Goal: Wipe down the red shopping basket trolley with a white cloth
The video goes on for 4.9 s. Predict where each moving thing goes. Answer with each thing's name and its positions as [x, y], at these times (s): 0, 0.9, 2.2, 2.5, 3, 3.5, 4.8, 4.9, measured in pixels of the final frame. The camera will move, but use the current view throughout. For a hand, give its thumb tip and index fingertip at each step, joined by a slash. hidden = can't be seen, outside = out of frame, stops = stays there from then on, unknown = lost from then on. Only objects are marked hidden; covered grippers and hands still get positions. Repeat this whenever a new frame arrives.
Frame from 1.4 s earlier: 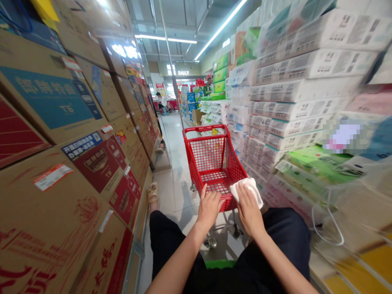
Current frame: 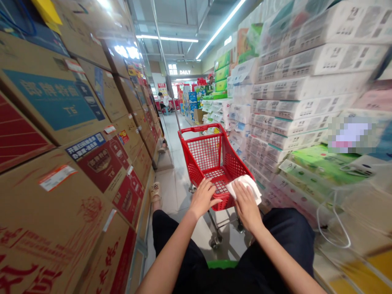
white cloth: [244, 189] [234, 193] [252, 188] [239, 195] [238, 197] [228, 195] [225, 198] [224, 196]
left hand: [221, 200]/[218, 193] [221, 202]/[220, 196] [229, 203]/[225, 196] [227, 204]/[225, 197] [226, 206]/[227, 197] [217, 192]/[221, 185] [236, 212]/[241, 199] [228, 206]/[239, 198]
right hand: [238, 200]/[233, 185] [233, 207]/[227, 192] [245, 200]/[242, 185] [237, 209]/[232, 193] [232, 213]/[229, 195] [227, 211]/[227, 191] [240, 208]/[238, 189] [243, 208]/[238, 189]

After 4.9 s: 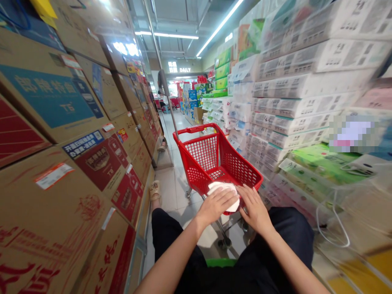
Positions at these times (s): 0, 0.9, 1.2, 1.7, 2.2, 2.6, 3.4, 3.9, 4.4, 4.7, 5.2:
white cloth: [224, 195] [226, 195] [215, 186] [218, 188] [215, 184] [211, 182] [212, 184] [214, 185] [212, 184] [198, 176] [218, 185]
left hand: [227, 205]/[238, 197] [241, 211]/[243, 195] [220, 196]/[228, 184] [222, 201]/[227, 184] [225, 198]/[227, 181] [217, 198]/[222, 178] [225, 196]/[224, 180] [226, 197]/[228, 182] [224, 198]/[225, 180] [206, 188]/[211, 171] [218, 199]/[227, 181]
right hand: [242, 207]/[237, 188] [240, 206]/[238, 189] [240, 204]/[241, 189] [239, 202]/[237, 198] [240, 194]/[240, 191] [241, 195]/[242, 193] [238, 196]/[239, 191] stops

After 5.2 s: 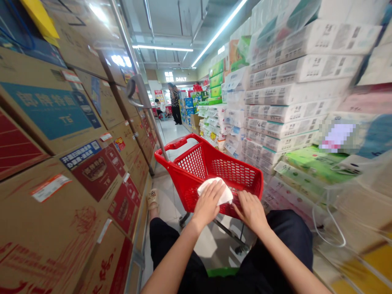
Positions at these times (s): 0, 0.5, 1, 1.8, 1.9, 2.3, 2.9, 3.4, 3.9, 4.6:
white cloth: [216, 190] [207, 187] [202, 188] [212, 192] [212, 192] [192, 187] [210, 190] [196, 185] [214, 196] [207, 193]
left hand: [217, 204]/[224, 185] [211, 199]/[216, 182] [212, 195]/[214, 182] [219, 203]/[220, 184] [218, 203]/[222, 186] [203, 195]/[203, 180] [219, 203]/[220, 184] [201, 196]/[205, 178] [218, 209]/[226, 189] [211, 206]/[218, 184]
right hand: [236, 202]/[237, 196] [234, 202]/[236, 194] [235, 203]/[238, 196] [239, 200]/[242, 195] [240, 200]/[242, 195] [237, 201]/[239, 195] [232, 205]/[234, 194] [239, 207]/[239, 200] [236, 208]/[238, 206] [231, 208]/[232, 205]

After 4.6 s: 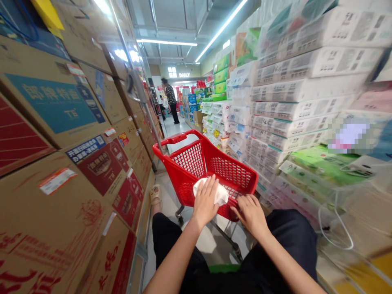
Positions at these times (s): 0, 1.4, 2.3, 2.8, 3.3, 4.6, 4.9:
red shopping basket trolley: [207, 174] [206, 173] [210, 174] [211, 174] [214, 175] [220, 174] [219, 175]
white cloth: [211, 190] [226, 203] [234, 206] [234, 211] [231, 222] [247, 209] [250, 208]
left hand: [215, 203]/[221, 182] [204, 197]/[207, 176] [211, 200]/[213, 180] [204, 197]/[210, 181] [199, 193]/[206, 183] [221, 211]/[227, 200] [221, 211]/[227, 201]
right hand: [234, 206]/[235, 203] [231, 203]/[226, 189] [234, 201]/[230, 192] [235, 206]/[230, 196] [233, 216]/[224, 204] [231, 222]/[230, 207] [236, 220]/[233, 208]

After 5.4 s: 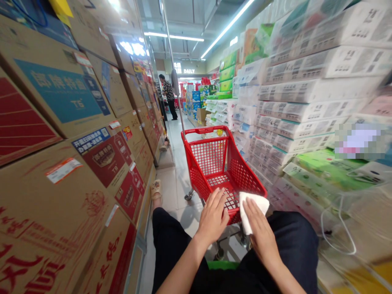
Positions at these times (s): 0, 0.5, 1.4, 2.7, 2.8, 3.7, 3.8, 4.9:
red shopping basket trolley: [221, 173] [218, 173] [215, 173] [212, 175] [214, 175] [216, 172] stops
white cloth: [253, 209] [251, 206] [254, 201] [234, 211] [233, 212] [237, 185] [236, 182] [231, 175]
left hand: [224, 210]/[229, 195] [223, 210]/[230, 195] [221, 215]/[229, 196] [205, 204]/[202, 187] [199, 201]/[200, 186] [217, 209]/[218, 206] [216, 208]/[216, 207] [210, 200]/[209, 204]
right hand: [253, 228]/[244, 206] [244, 220]/[242, 201] [255, 215]/[245, 196] [233, 222]/[221, 207] [234, 224]/[222, 209] [240, 196]/[230, 184] [238, 193]/[227, 183] [238, 187]/[224, 174]

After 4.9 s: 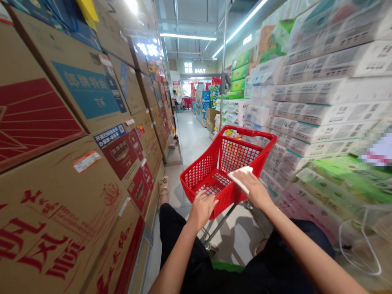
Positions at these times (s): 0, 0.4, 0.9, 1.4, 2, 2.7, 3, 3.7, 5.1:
white cloth: [241, 177] [241, 178] [253, 175] [249, 177] [237, 184] [230, 189] [253, 175] [246, 179] [238, 198]
left hand: [218, 200]/[216, 204] [208, 201]/[207, 203] [211, 198]/[210, 190] [210, 197]/[213, 189] [212, 198]/[214, 190] [214, 200]/[215, 190] [215, 201]/[216, 191] [218, 204]/[221, 195] [232, 208]/[229, 200]
right hand: [247, 190]/[233, 175] [249, 190]/[235, 176] [260, 187]/[246, 171] [255, 189]/[243, 172] [245, 198]/[231, 180] [238, 202]/[223, 186] [256, 192]/[243, 172] [251, 194]/[238, 176] [243, 210]/[231, 194]

